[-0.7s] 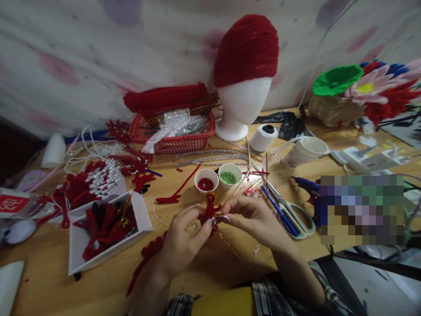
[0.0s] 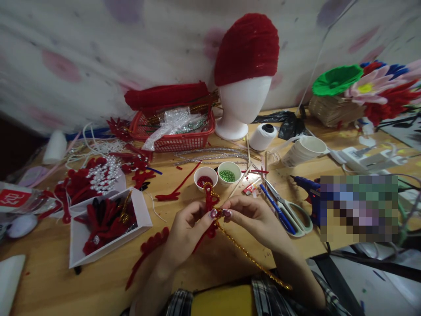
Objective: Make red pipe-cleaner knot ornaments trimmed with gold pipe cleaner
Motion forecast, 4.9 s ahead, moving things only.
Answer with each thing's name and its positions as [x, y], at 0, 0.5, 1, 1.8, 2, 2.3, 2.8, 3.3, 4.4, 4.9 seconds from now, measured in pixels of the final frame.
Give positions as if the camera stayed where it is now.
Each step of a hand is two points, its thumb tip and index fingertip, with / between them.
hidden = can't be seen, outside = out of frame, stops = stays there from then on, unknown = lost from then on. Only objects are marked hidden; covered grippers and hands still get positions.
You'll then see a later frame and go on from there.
gold pipe cleaner: [242, 250] [220, 221] [220, 213] [219, 213] [219, 213] [220, 213] [220, 214] [221, 213] [217, 200] [217, 211]
left hand: [216, 210]/[219, 213] [213, 206]/[215, 207] [219, 207]/[217, 210] [216, 206]/[214, 216] [219, 211]/[217, 218] [223, 218]/[221, 228] [223, 216]/[222, 228] [212, 206]/[216, 222] [220, 219]/[219, 225] [214, 215]/[215, 222]
right hand: [224, 213]/[221, 212] [223, 231]/[222, 225] [230, 216]/[222, 221] [229, 213]/[224, 215] [230, 213]/[223, 217] [229, 215]/[223, 217] [230, 215]/[226, 216] [230, 213]/[225, 213] [222, 214]/[228, 217] [217, 212]/[223, 210]

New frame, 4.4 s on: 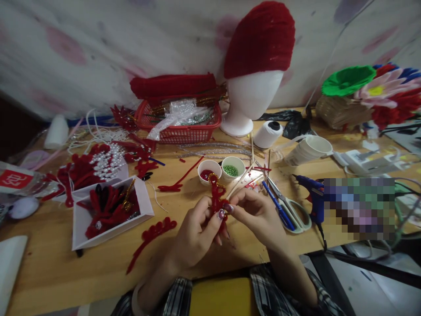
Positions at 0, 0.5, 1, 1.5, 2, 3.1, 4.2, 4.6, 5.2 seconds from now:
red pipe-cleaner knot ornament: [218, 204] [213, 200] [223, 205] [222, 222] [211, 224] [212, 229] [214, 231] [214, 229] [216, 232]
gold pipe cleaner: [222, 192] [221, 203] [229, 208] [228, 217] [216, 217] [216, 222] [219, 228] [219, 225] [223, 228]
left hand: [224, 210]/[223, 217] [217, 207]/[218, 214] [230, 215]/[227, 221] [227, 232]/[223, 237] [220, 234]/[214, 230] [219, 236]/[217, 235] [218, 235]/[217, 236] [219, 234]/[218, 235] [221, 238]/[219, 237]
right hand: [226, 206]/[232, 209] [222, 204]/[226, 203] [229, 209]/[237, 214] [232, 230]/[232, 233] [223, 227]/[222, 230] [227, 232]/[221, 234] [227, 234]/[221, 230] [226, 231]/[225, 235] [227, 232]/[228, 237]

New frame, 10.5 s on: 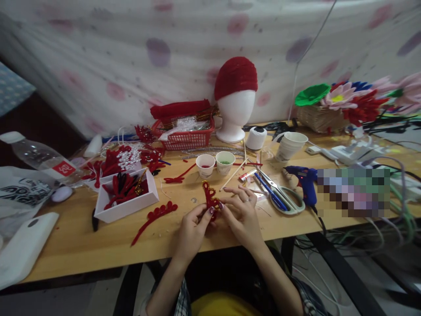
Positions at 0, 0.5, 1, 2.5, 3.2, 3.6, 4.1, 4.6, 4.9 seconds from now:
gold pipe cleaner: [217, 204] [217, 205] [217, 205] [217, 191] [219, 175] [225, 188] [225, 178] [221, 173] [219, 176]
left hand: [214, 208]/[218, 209] [214, 208]/[214, 208] [212, 208]/[213, 209] [212, 202]/[214, 202] [204, 196]/[206, 200] [207, 200]/[208, 201] [208, 200]/[208, 202] [208, 201]/[209, 201] [209, 201]/[209, 199]
right hand: [223, 205]/[218, 204] [222, 205]/[220, 209] [224, 206]/[218, 205] [219, 197]/[219, 200] [226, 192]/[230, 189] [213, 198]/[215, 201] [213, 198]/[215, 201] [215, 196]/[214, 198] [216, 194]/[216, 199]

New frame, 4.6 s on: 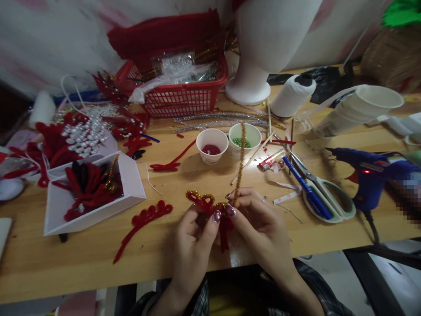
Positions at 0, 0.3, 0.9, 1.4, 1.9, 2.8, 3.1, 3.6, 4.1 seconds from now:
red pipe-cleaner knot ornament: [214, 212] [216, 213] [215, 215] [221, 232] [218, 244] [210, 223] [208, 222] [199, 225] [207, 224]
gold pipe cleaner: [241, 169] [237, 173] [242, 174] [244, 187] [241, 200] [225, 231] [219, 224] [239, 196] [251, 203]
left hand: [217, 211]/[217, 207] [219, 213]/[218, 205] [216, 212]/[217, 208] [230, 227]/[228, 220] [235, 244]/[227, 236] [226, 232]/[221, 222] [221, 228]/[219, 223] [208, 220]/[208, 221] [216, 226]/[214, 225]
right hand: [229, 208]/[228, 213] [232, 206]/[231, 215] [236, 210]/[232, 213] [240, 221]/[237, 227] [253, 248]/[245, 253] [242, 233]/[231, 241] [238, 226]/[225, 231] unknown

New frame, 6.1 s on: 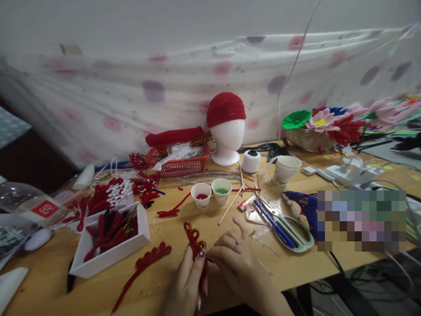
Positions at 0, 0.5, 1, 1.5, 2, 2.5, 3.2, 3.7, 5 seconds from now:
red pipe-cleaner knot ornament: [197, 248] [197, 247] [197, 243] [196, 235] [198, 234] [199, 234] [204, 235] [204, 235] [193, 228]
gold pipe cleaner: [203, 247] [206, 249] [206, 244] [204, 238] [205, 233] [205, 232] [210, 234] [214, 235] [196, 224]
left hand: [202, 257]/[198, 248] [195, 244]/[199, 242] [206, 244]/[204, 248] [203, 231]/[204, 237] [208, 230]/[205, 235] [209, 230]/[206, 236] [204, 227]/[208, 243] [207, 231]/[210, 243] [195, 230]/[197, 240]
right hand: [215, 251]/[208, 258] [213, 253]/[207, 256] [218, 247]/[210, 252] [214, 235]/[208, 241] [215, 234]/[210, 240] [216, 232]/[212, 240] [215, 233]/[212, 237] [219, 233]/[214, 233] [199, 223]/[200, 230]

